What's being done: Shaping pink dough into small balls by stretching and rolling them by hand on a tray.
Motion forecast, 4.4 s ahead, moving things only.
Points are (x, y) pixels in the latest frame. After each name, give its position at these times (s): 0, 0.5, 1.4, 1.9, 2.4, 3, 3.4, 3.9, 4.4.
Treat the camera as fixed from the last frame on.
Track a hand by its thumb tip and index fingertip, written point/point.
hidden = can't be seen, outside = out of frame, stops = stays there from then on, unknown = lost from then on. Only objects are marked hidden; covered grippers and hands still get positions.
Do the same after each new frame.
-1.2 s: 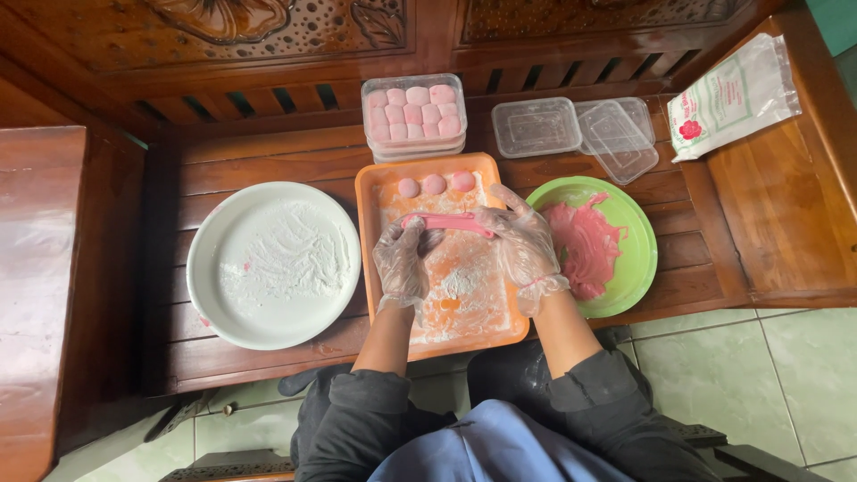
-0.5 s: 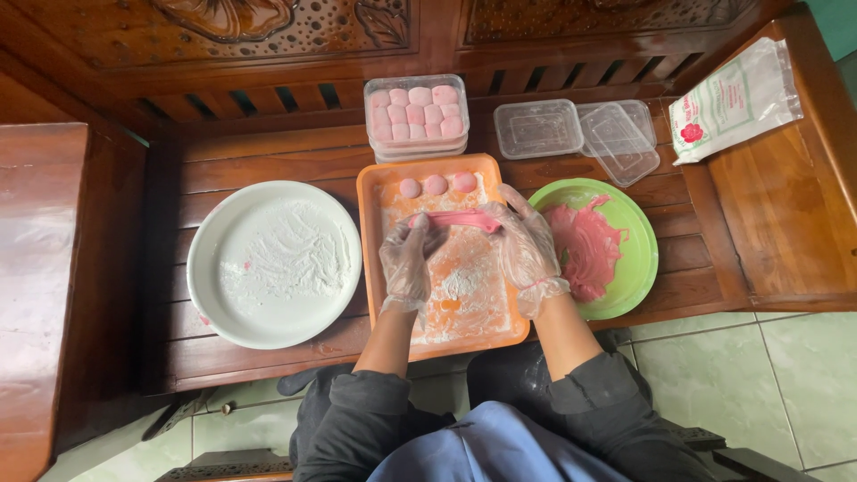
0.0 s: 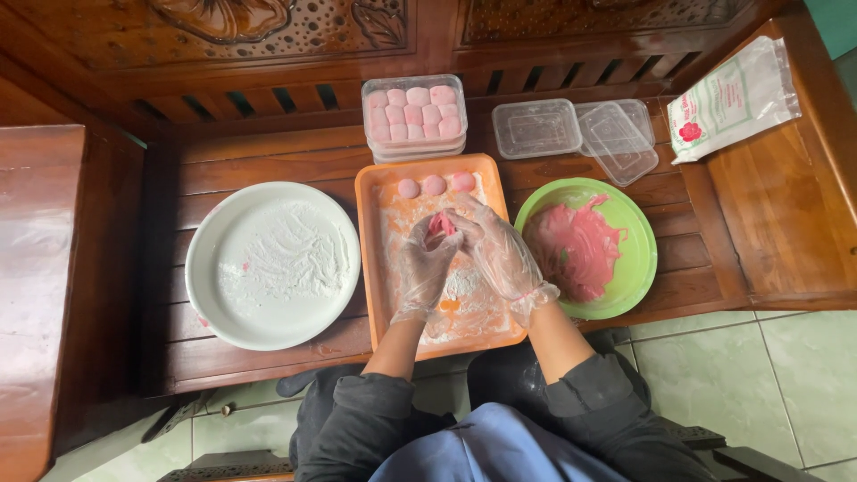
piece of pink dough: (441, 225) (443, 223) (452, 229) (451, 218) (461, 209) (456, 219) (453, 230) (455, 228) (449, 220)
left hand: (466, 231)/(444, 214) (436, 222)/(439, 222) (446, 227)/(440, 223) (424, 217)/(422, 213) (403, 212)/(407, 219) (446, 211)/(448, 207) (475, 223)/(458, 221) (449, 226)/(442, 224) (425, 219)/(422, 216)
right hand: (486, 202)/(460, 191) (484, 218)/(479, 199) (476, 203)/(473, 210) (487, 216)/(503, 187) (520, 192)/(516, 175) (457, 224)/(473, 194) (446, 237)/(457, 197) (456, 239)/(467, 202) (483, 221)/(504, 182)

